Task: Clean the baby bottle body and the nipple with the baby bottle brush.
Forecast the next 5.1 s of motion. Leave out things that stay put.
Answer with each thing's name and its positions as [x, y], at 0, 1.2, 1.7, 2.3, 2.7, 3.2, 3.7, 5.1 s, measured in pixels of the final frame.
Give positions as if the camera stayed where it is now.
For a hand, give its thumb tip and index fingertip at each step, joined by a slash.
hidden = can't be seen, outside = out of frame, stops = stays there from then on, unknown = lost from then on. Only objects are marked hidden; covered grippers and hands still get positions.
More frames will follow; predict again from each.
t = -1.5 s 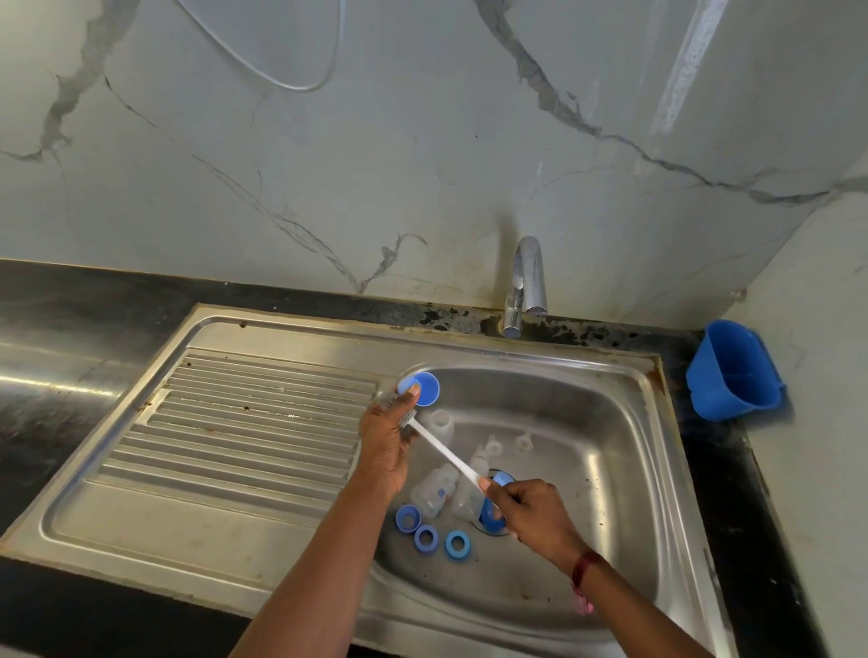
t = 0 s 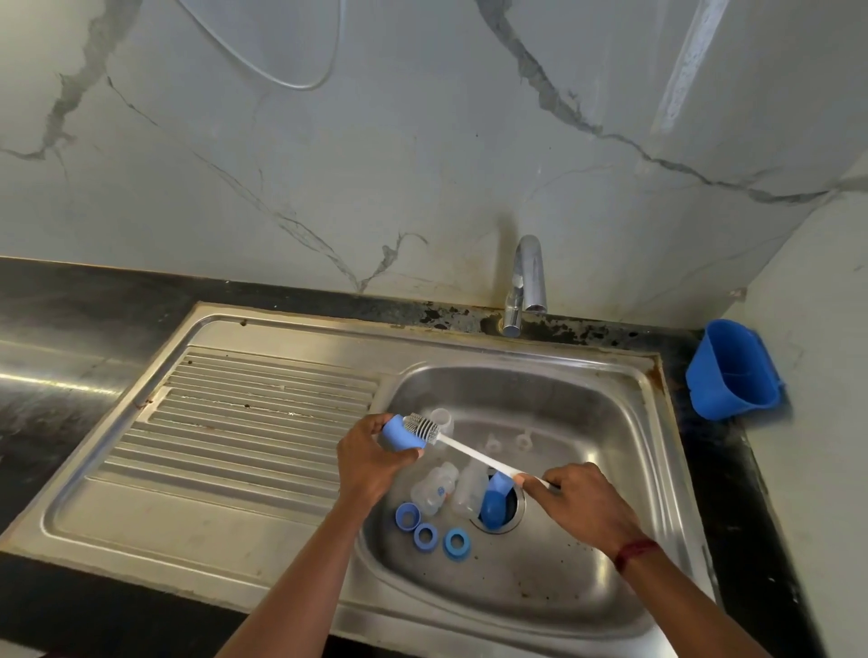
white bottle brush: [477, 456] [486, 454] [486, 465] [477, 480] [506, 468] [497, 472] [503, 457] [528, 440]
light blue bottle cap: [403, 434] [410, 420] [411, 417] [413, 425] [420, 451] [421, 478] [424, 455] [420, 460]
light blue bottle cap: [500, 484] [500, 484] [500, 484] [500, 484] [500, 484] [500, 484] [500, 484] [520, 462]
left hand: [422, 452]/[393, 421] [426, 436]/[400, 409] [428, 433]/[404, 410] [428, 438]/[402, 418] [438, 458]/[409, 443] [416, 507]/[417, 463] [412, 475]/[422, 438] [519, 467]/[516, 462]
right hand: [521, 474]/[570, 505] [529, 480]/[578, 512] [528, 487]/[573, 524] [520, 503]/[562, 541] [540, 490]/[579, 534] [520, 509]/[545, 559] [520, 496]/[532, 542] [547, 476]/[559, 513]

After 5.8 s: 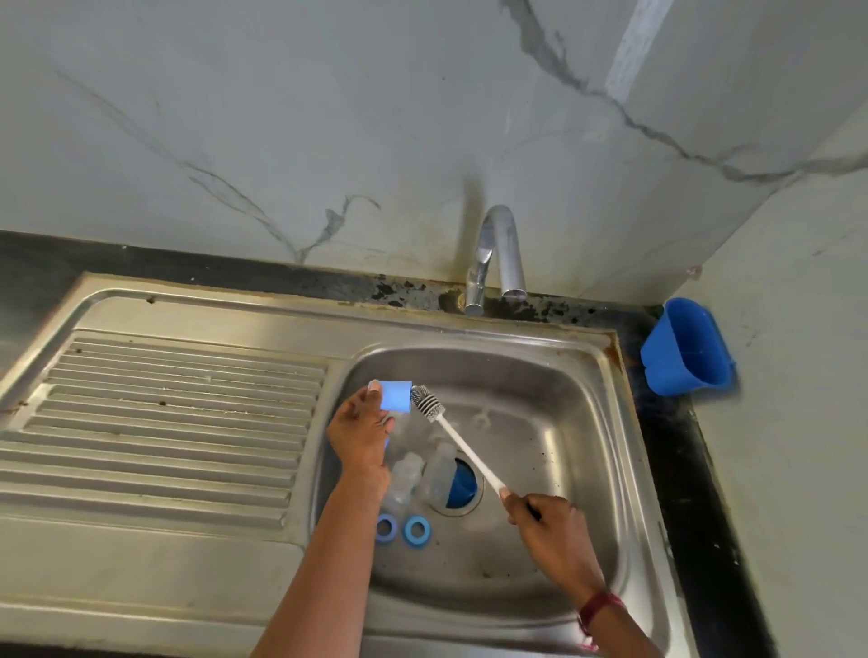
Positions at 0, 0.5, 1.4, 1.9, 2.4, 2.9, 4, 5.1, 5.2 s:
white bottle brush: [465, 448] [448, 436] [444, 445] [438, 465] [438, 464] [447, 466] [438, 465] [453, 451] [452, 441]
light blue bottle cap: [395, 396] [388, 388] [380, 394] [373, 409] [371, 403] [370, 405] [353, 405] [380, 416] [396, 425]
left hand: [379, 384]/[379, 391] [371, 371]/[371, 377] [367, 383]/[365, 372] [364, 389]/[365, 390] [356, 391]/[360, 378] [354, 393]/[360, 387] [337, 396]/[338, 387] [392, 443]/[374, 395] [406, 449]/[388, 400]
right hand: [504, 491]/[526, 534] [484, 472]/[521, 510] [473, 487]/[508, 526] [477, 504]/[522, 537] [473, 503]/[518, 543] [484, 500]/[525, 539] [481, 497]/[501, 542] [494, 485]/[541, 520] [493, 478]/[535, 519]

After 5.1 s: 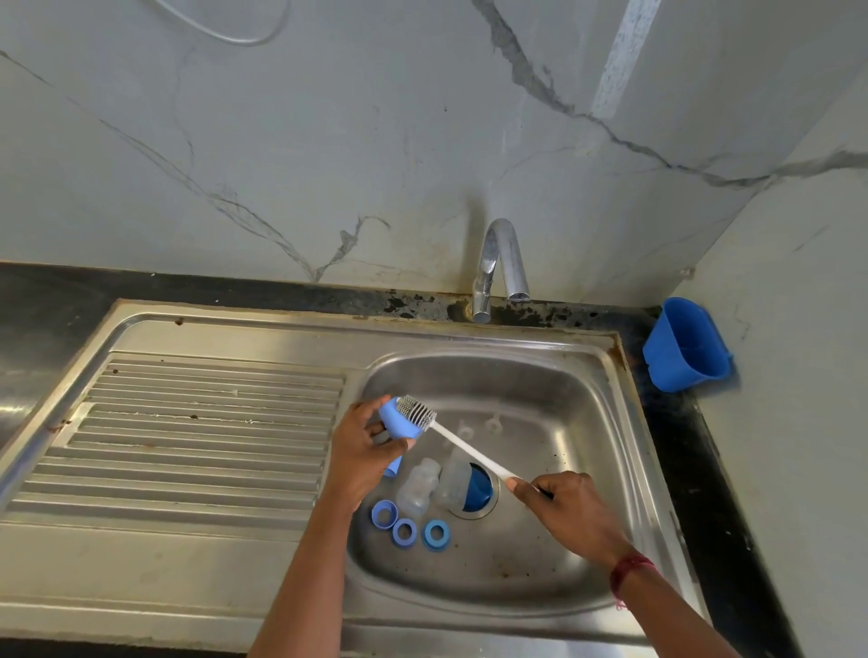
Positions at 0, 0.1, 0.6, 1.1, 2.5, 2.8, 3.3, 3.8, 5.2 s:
white bottle brush: [469, 449] [468, 440] [469, 439] [466, 442] [446, 439] [452, 441] [448, 432] [440, 431] [422, 422]
light blue bottle cap: [399, 419] [413, 426] [401, 416] [405, 415] [394, 386] [394, 383] [398, 371] [394, 363] [409, 374]
left hand: [410, 444]/[392, 400] [425, 449]/[406, 404] [411, 442]/[392, 396] [410, 441]/[393, 392] [394, 396]/[383, 371] [394, 390]/[387, 373] [403, 374]/[390, 362] [395, 371]/[384, 358] [412, 383]/[399, 374]
right hand: [509, 478]/[556, 511] [508, 473]/[550, 510] [509, 467]/[545, 513] [507, 469]/[539, 511] [491, 468]/[537, 500] [500, 471]/[551, 499] [495, 464]/[538, 496] [486, 471]/[510, 504] [463, 459]/[489, 502]

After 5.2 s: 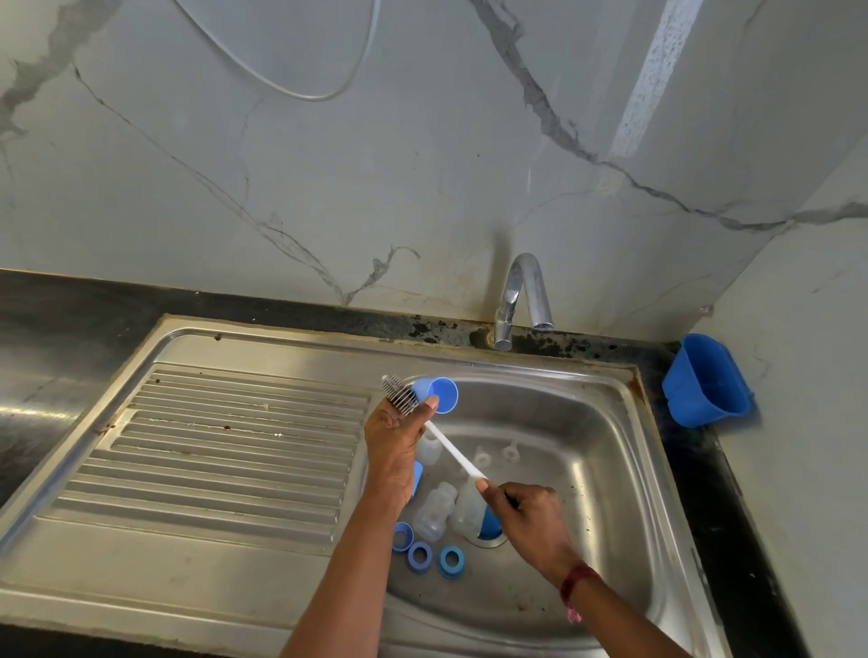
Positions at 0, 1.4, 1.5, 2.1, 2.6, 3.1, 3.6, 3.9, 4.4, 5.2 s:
white bottle brush: [445, 442] [483, 461] [485, 463] [489, 467] [487, 460] [491, 464] [495, 475] [485, 478] [505, 469] [506, 464]
light blue bottle cap: [435, 395] [426, 469] [412, 456] [411, 446] [409, 439] [413, 434] [412, 427] [442, 443] [422, 466] [446, 469]
left hand: [438, 404]/[425, 395] [436, 488]/[421, 446] [426, 480]/[407, 443] [423, 468]/[403, 433] [427, 454]/[396, 423] [432, 451]/[403, 417] [422, 441]/[397, 412] [454, 458]/[428, 426] [440, 472]/[416, 457] [462, 452]/[424, 464]
right hand: [484, 481]/[508, 525] [525, 465]/[569, 480] [533, 470]/[575, 486] [536, 490]/[591, 515] [531, 490]/[581, 520] [531, 494]/[580, 527] [537, 498]/[583, 530] [522, 496]/[565, 527] [540, 501]/[578, 539] [532, 499]/[556, 546]

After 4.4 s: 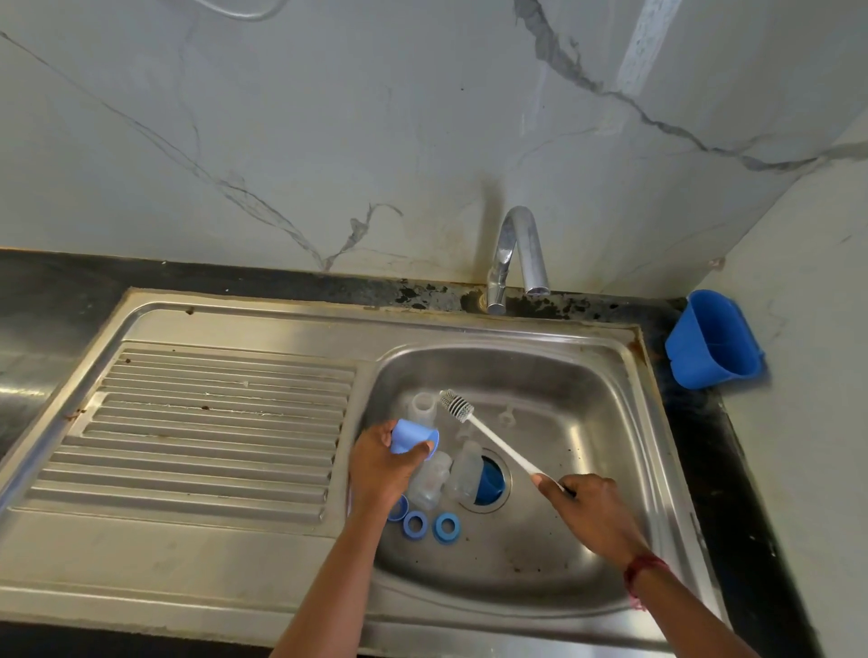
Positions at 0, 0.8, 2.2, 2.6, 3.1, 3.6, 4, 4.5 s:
white bottle brush: [499, 441] [500, 434] [516, 423] [497, 427] [470, 465] [456, 450] stops
light blue bottle cap: [414, 438] [440, 438] stops
darker blue domed cap: [490, 482] [490, 482] [506, 465] [432, 424] [381, 424] [387, 420] [388, 414] [383, 410]
left hand: [431, 446]/[406, 431] [455, 422]/[417, 434] [520, 483]/[498, 456] [452, 428]/[432, 415] [396, 410]/[398, 429] [381, 398]/[382, 401] [386, 403]/[387, 407] [379, 401]/[386, 393]
right hand: [536, 473]/[575, 510] [527, 469]/[552, 516] [540, 461]/[568, 496] [530, 465]/[564, 502] [511, 498]/[557, 529] [501, 481]/[538, 508] [496, 480]/[528, 507] [500, 484]/[538, 508]

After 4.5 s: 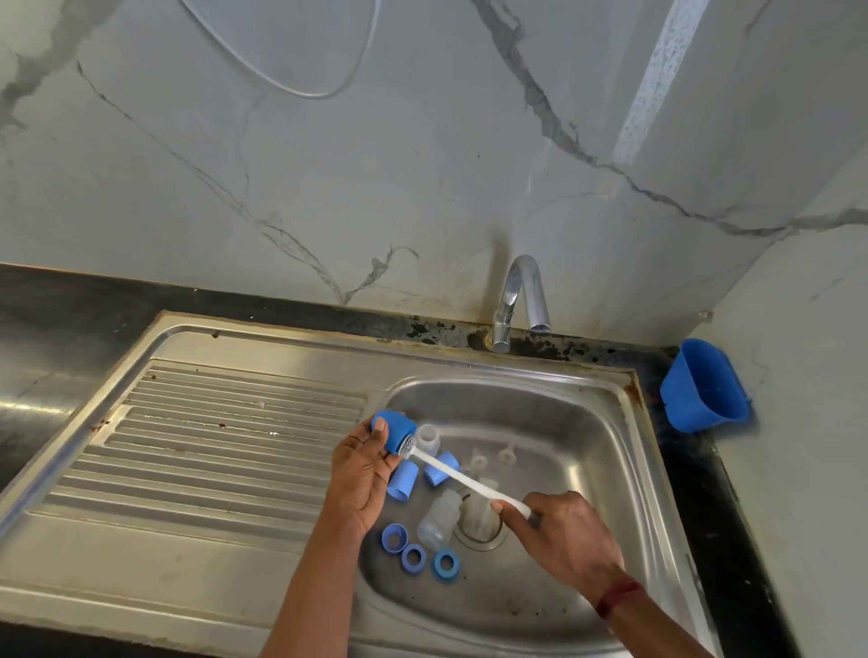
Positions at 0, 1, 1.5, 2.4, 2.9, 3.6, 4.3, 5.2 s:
white bottle brush: [460, 476] [458, 494] [453, 481] [455, 484] [449, 493] [472, 462] [472, 467] [478, 469]
left hand: [393, 420]/[397, 417] [397, 438]/[402, 434] [384, 423]/[387, 416] [382, 420]/[384, 410] [381, 414]/[384, 408] [407, 449]/[387, 423] [400, 444]/[381, 411] [412, 444]/[401, 407]
right hand: [502, 507]/[537, 536] [502, 526]/[545, 559] [492, 516]/[540, 559] [491, 525]/[538, 565] [487, 536]/[524, 583] [517, 499]/[561, 536] stops

